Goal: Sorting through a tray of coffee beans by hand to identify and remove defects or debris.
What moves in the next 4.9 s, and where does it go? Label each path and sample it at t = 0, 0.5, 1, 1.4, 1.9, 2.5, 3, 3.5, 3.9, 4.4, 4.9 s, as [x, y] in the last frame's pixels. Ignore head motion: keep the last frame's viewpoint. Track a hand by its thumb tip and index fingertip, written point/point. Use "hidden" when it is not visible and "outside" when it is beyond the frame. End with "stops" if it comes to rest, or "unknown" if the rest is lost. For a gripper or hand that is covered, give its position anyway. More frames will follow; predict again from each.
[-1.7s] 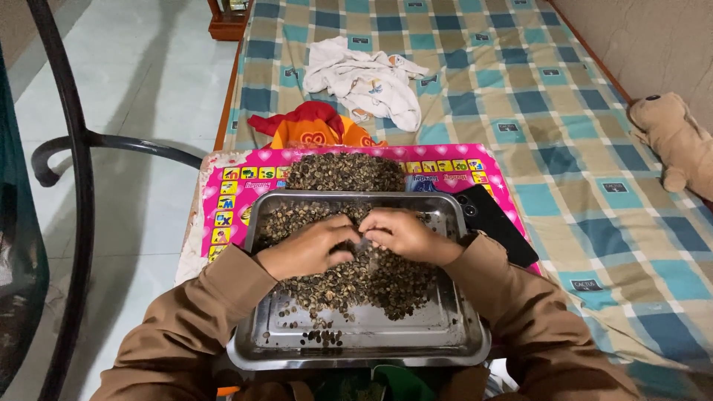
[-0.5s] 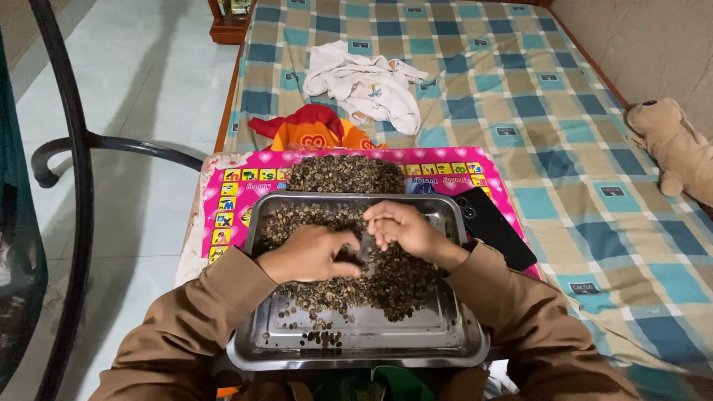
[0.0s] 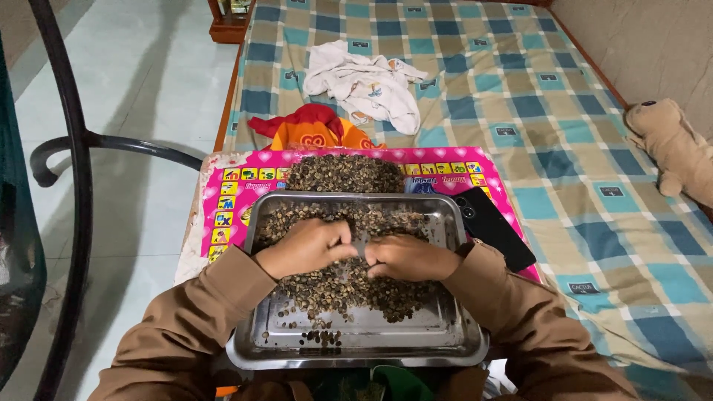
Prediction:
left hand: [353, 251]/[344, 244] [352, 243]/[344, 245] [347, 251]/[339, 249] [345, 229]/[340, 234] [348, 239]/[350, 237] [346, 238]/[340, 242] [353, 264]/[353, 250] [349, 251]/[343, 251] [351, 257]/[340, 263] [348, 280]/[345, 261] [350, 247]/[357, 259]
right hand: [372, 271]/[362, 255] [381, 230]/[367, 234] [372, 267]/[369, 260] [379, 225]/[366, 221] [372, 268]/[371, 262] [368, 285]/[354, 248] [379, 223]/[369, 223] [375, 224]/[365, 231] [366, 241]/[362, 246] [369, 257]/[371, 256] [369, 266]/[371, 262]

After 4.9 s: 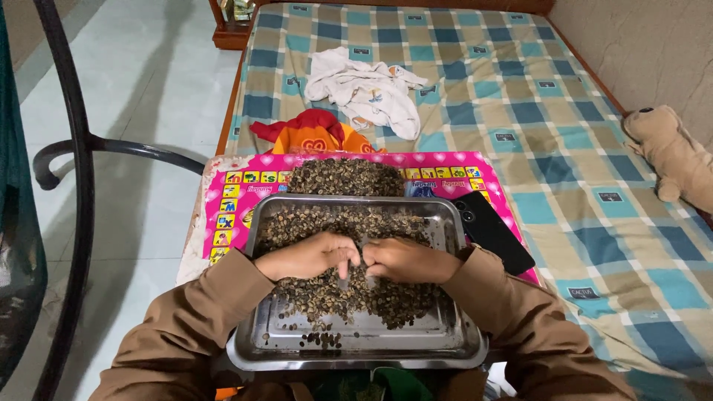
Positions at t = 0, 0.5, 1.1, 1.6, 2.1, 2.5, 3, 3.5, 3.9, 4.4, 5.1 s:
left hand: [351, 249]/[357, 262] [352, 255]/[353, 255] [353, 256]/[347, 255] [347, 245]/[343, 252] [342, 225]/[343, 226] [338, 258]/[338, 256] [350, 250]/[346, 256] [348, 236]/[341, 248] [347, 267]/[337, 254] [349, 235]/[346, 247] [348, 240]/[346, 237]
right hand: [369, 268]/[372, 265] [372, 248]/[371, 246] [368, 239]/[364, 243] [364, 252]/[362, 245] [368, 253]/[364, 252] [374, 231]/[364, 234] [370, 267]/[370, 262] [368, 265]/[359, 251] [370, 264]/[373, 264] [379, 227]/[369, 229] [369, 272]/[370, 267]

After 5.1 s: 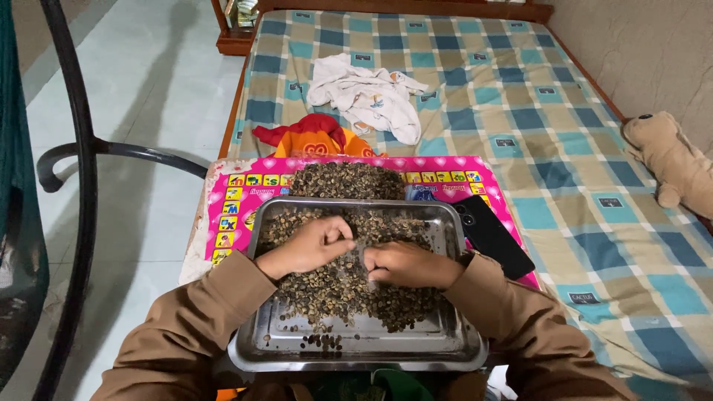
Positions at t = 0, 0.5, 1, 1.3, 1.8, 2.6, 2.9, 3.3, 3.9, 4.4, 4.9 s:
left hand: [349, 242]/[347, 239] [346, 278]/[340, 260] [348, 240]/[348, 242] [330, 206]/[333, 214] [345, 241]/[339, 234] [339, 227]/[341, 227] [342, 224]/[340, 227] [347, 271]/[348, 251] [351, 253]/[347, 252] [338, 232]/[344, 227] [343, 247]/[344, 247]
right hand: [369, 274]/[371, 269] [368, 255]/[369, 243] [366, 263]/[366, 262] [370, 243]/[377, 240] [377, 249]/[378, 244] [370, 266]/[370, 256] [367, 251]/[367, 246] [377, 256]/[378, 252] [373, 239]/[369, 234] [372, 253]/[362, 232] [372, 244]/[368, 245]

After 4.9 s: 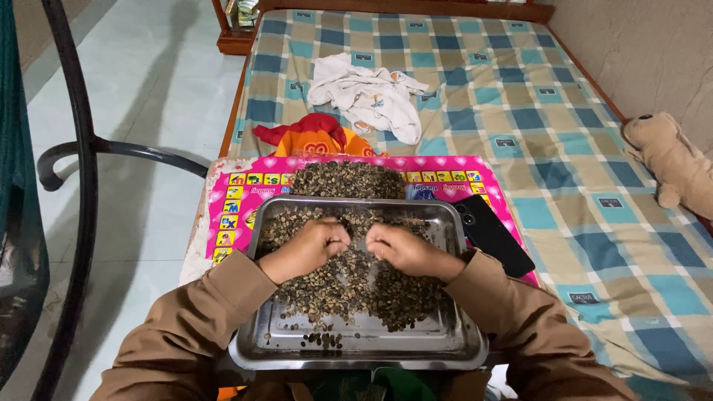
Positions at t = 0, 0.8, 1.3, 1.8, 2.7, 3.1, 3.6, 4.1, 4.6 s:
left hand: [344, 246]/[345, 246] [346, 280]/[343, 281] [350, 246]/[352, 249] [344, 271]/[344, 265] [345, 242]/[356, 243] [353, 268]/[358, 261] [355, 268]/[349, 268] [358, 295]/[353, 286] [351, 261]/[335, 260]
right hand: [373, 244]/[369, 245] [369, 256]/[369, 254] [366, 279]/[367, 252] [374, 239]/[367, 243] [373, 257]/[364, 252] [380, 220]/[370, 223] [387, 280]/[387, 269] [380, 225]/[386, 244] [379, 294]/[373, 277]

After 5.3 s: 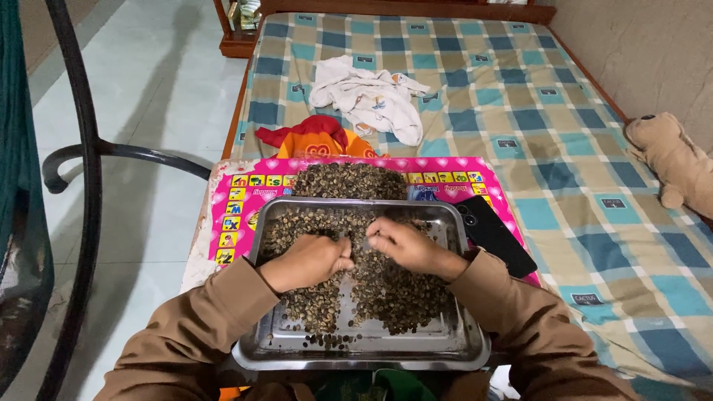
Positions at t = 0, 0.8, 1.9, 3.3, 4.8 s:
left hand: [353, 265]/[338, 262] [352, 282]/[343, 276] [328, 265]/[329, 247] [294, 331]/[295, 262] [353, 252]/[353, 251]
right hand: [373, 242]/[368, 236] [381, 237]/[367, 239] [384, 250]/[375, 219] [445, 312]/[426, 265] [370, 246]/[371, 243]

